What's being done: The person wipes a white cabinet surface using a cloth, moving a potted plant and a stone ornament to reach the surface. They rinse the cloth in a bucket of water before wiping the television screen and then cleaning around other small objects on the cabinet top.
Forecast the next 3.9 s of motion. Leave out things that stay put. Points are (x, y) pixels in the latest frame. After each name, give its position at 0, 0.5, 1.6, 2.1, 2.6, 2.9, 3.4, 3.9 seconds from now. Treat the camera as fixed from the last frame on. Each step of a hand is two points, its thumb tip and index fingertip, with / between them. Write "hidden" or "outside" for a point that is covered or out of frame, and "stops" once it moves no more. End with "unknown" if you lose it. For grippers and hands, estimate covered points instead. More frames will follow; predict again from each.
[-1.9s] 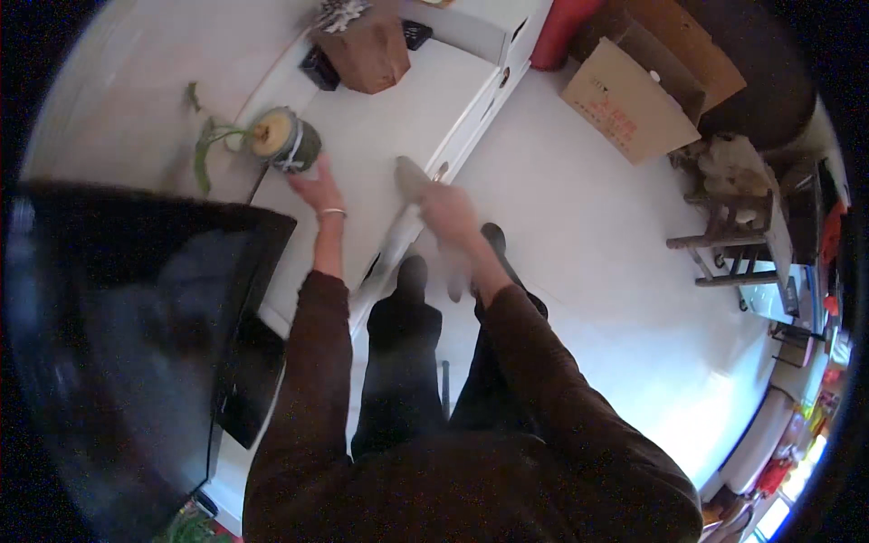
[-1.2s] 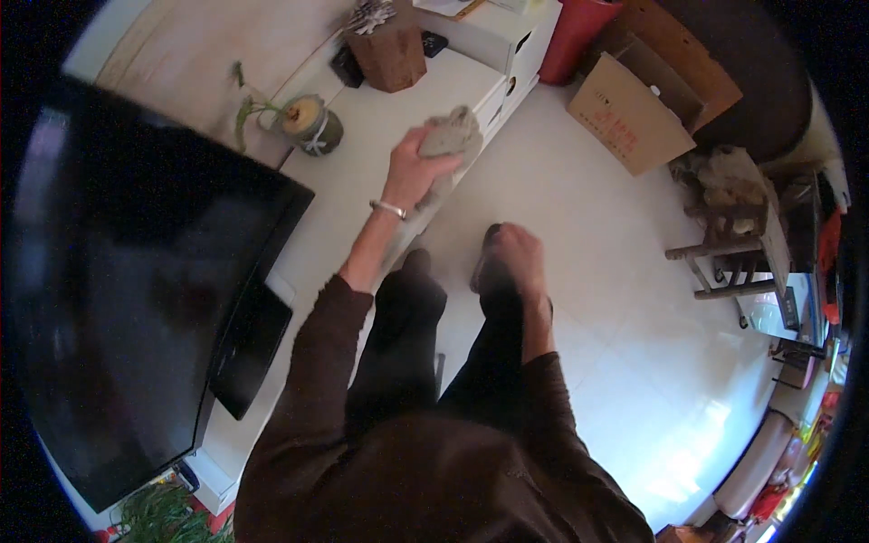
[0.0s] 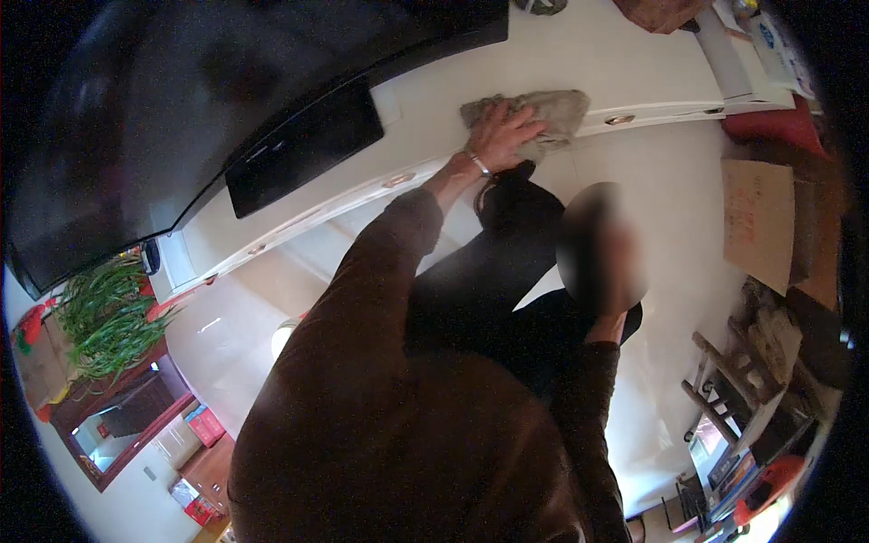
grey-beige cleaning cloth: (532, 117) (420, 149) (530, 81) (619, 71) (603, 92) (543, 85) (487, 49) (461, 22)
left hand: (520, 156)/(542, 124) (414, 182)/(425, 158) (541, 119)/(532, 71) (621, 103)/(639, 63) (575, 113)/(613, 112) (508, 124)/(545, 102) (507, 66)/(483, 38) (502, 10)/outside
right hand: (603, 224)/(609, 216) (651, 392)/(660, 385) (589, 141)/(613, 117) (664, 127)/(672, 126) (639, 116)/(651, 109) (567, 108)/(568, 90) (584, 123)/(589, 111) (597, 147)/(600, 140)

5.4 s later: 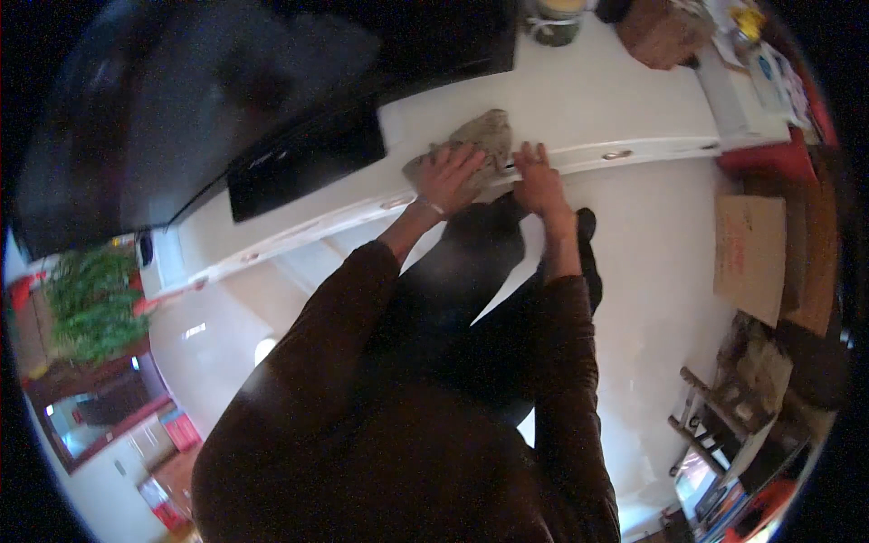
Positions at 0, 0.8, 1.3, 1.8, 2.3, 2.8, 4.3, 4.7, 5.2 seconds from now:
grey-beige cleaning cloth: (468, 149) (397, 182) (301, 221) (243, 227) (277, 211) (414, 176) (415, 149) (303, 262) (324, 160)
left hand: (476, 189)/(484, 151) (400, 215)/(402, 185) (307, 243)/(299, 219) (257, 239)/(244, 228) (301, 217)/(282, 212) (428, 207)/(426, 181) (420, 175)/(433, 152) (315, 255)/(314, 249) (331, 176)/(323, 149)
right hand: (520, 184)/(515, 155) (473, 205)/(472, 170) (485, 205)/(471, 165) (484, 212)/(485, 180) (473, 202)/(477, 173) (466, 198)/(463, 173) (566, 235)/(575, 227) (542, 243)/(550, 235) (536, 230)/(545, 223)

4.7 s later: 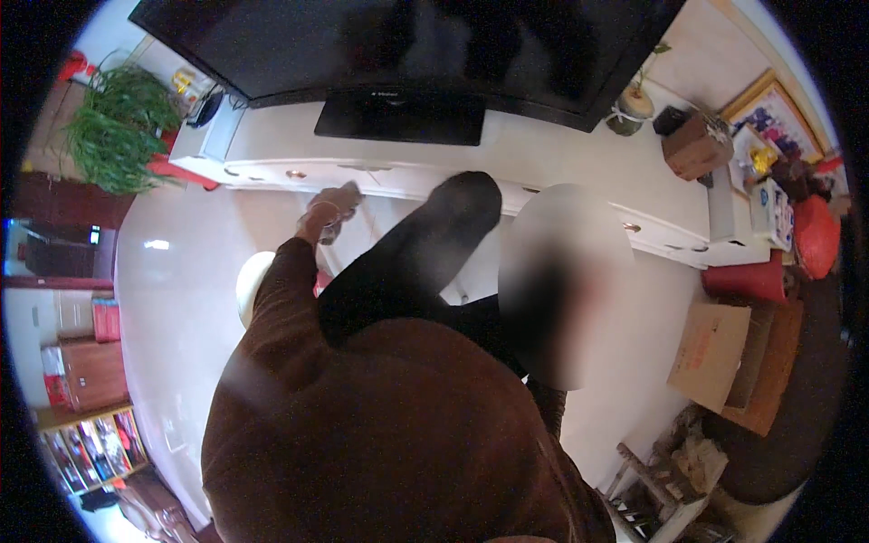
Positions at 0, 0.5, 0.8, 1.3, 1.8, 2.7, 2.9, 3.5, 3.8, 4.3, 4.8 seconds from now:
grey-beige cleaning cloth: (337, 208) (417, 128) (476, 140) (427, 136) (342, 132) (323, 141) (316, 143) (297, 136) (284, 137) (253, 129) (246, 140)
left hand: (352, 207)/(351, 202) (416, 142)/(420, 120) (488, 160)/(498, 137) (426, 157)/(430, 135) (350, 139)/(339, 125) (343, 111)/(332, 108) (337, 107)/(321, 101) (314, 101)/(298, 94) (298, 107)/(286, 99) (260, 129)/(243, 128) (254, 144)/(238, 145)
right hand: (558, 258)/(565, 256) (557, 248)/(564, 245) (542, 246)/(552, 243) (534, 226)/(542, 220) (537, 219)/(544, 206) (448, 183)/(456, 157) (450, 183)/(458, 159) (461, 186)/(469, 162) (467, 190)/(476, 165) (464, 190)/(469, 166) (462, 191)/(468, 167)

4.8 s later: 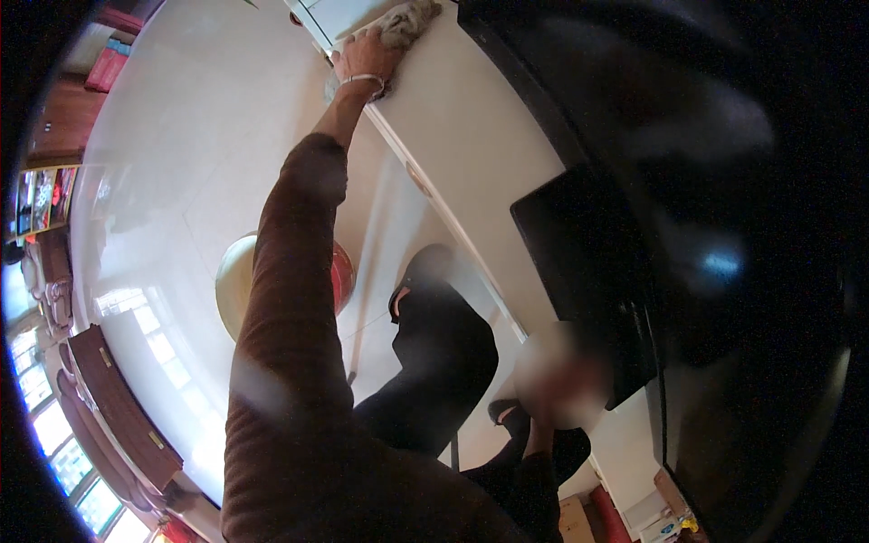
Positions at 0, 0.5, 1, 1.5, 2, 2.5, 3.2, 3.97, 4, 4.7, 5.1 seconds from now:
grey-beige cleaning cloth: (394, 29) (493, 175) (439, 211) (294, 291) (314, 284) (349, 300) (286, 307) (269, 344) (266, 348) (317, 304) (294, 296)
left hand: (399, 45)/(378, 24) (480, 201)/(485, 172) (434, 197)/(446, 189) (285, 268)/(285, 264) (322, 301)/(302, 284) (355, 309)/(351, 309) (277, 304)/(286, 299) (238, 374)/(242, 371) (230, 382)/(232, 380) (292, 289)/(325, 277) (295, 307)/(315, 298)
right hand: (545, 364)/(572, 349) (546, 341)/(569, 329) (600, 380)/(615, 367) (579, 487)/(579, 482) (575, 529)/(573, 527) (611, 482)/(615, 473) (302, 322)/(315, 303) (311, 335)/(290, 292) (305, 338)/(280, 297) (310, 325)/(301, 309) (271, 343)/(278, 320)

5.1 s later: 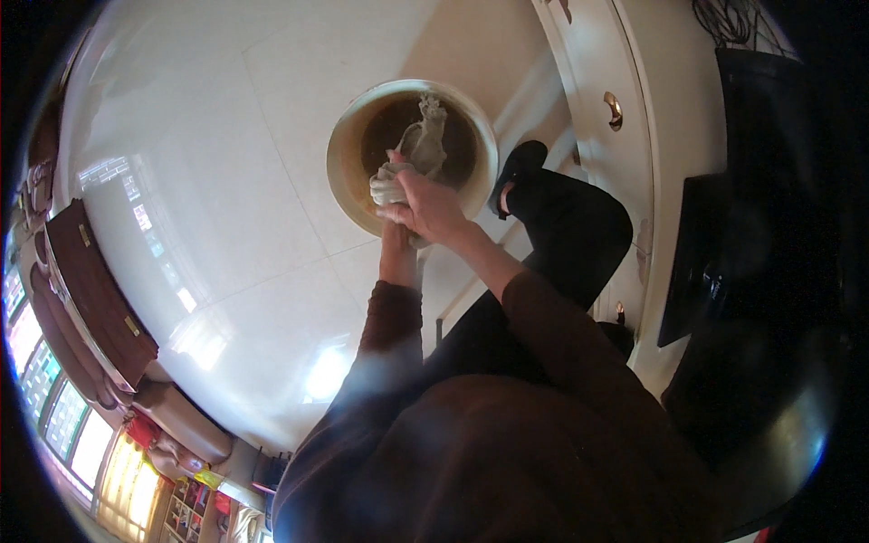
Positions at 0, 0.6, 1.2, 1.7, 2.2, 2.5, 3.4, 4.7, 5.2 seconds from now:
grey-beige cleaning cloth: (411, 155) (410, 163) (456, 179) (444, 185) (433, 172) (396, 171) (399, 172) (369, 256) (366, 197)
left hand: (397, 168)/(419, 164) (363, 156)/(362, 153) (408, 142)/(442, 133) (392, 146)/(399, 125) (458, 206)/(445, 141) (408, 178)/(398, 152) (368, 145)/(385, 138) (398, 221)/(396, 217) (370, 148)/(387, 145)
right hand: (383, 203)/(396, 177) (447, 170)/(459, 157) (474, 219)/(476, 212) (494, 197)/(497, 194) (480, 138)/(428, 156) (503, 123)/(470, 141) (400, 179)/(406, 166) (342, 260)/(346, 251) (363, 222)/(367, 215)

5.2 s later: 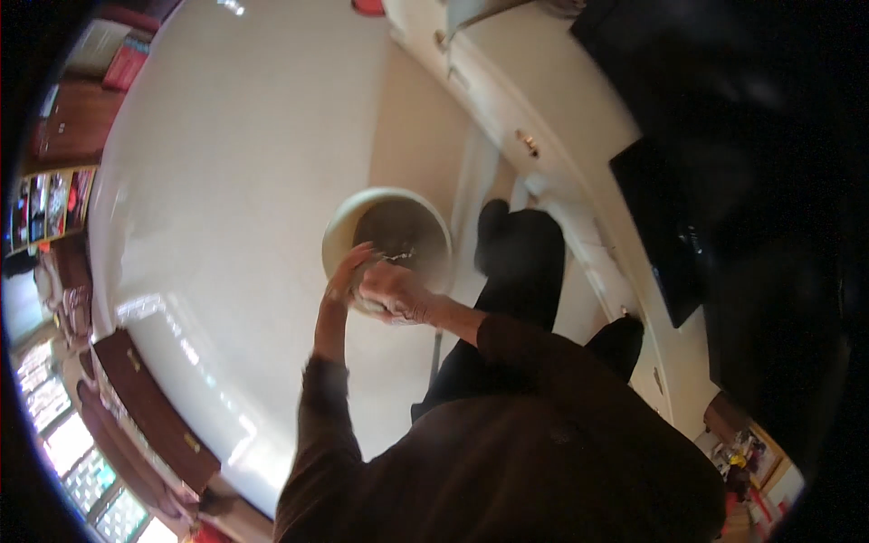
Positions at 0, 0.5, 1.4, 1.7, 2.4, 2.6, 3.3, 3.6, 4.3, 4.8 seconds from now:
grey-beige cleaning cloth: (369, 288) (365, 271) (569, 287) (635, 321) (612, 335) (635, 343) (631, 334) hidden (754, 197) (651, 210)
left hand: (363, 249)/(377, 243) (333, 257)/(347, 232) (559, 283)/(595, 210) (620, 278)/(649, 259) (636, 310)/(641, 308) (644, 299)/(647, 296) (614, 306)/(625, 313) unknown
right hand: (371, 307)/(372, 300) (379, 267)/(398, 251) (659, 285)/(660, 271) (662, 348)/(659, 338) (658, 371)/(679, 357) (661, 376)/(677, 361) (661, 331)/(689, 307) unknown

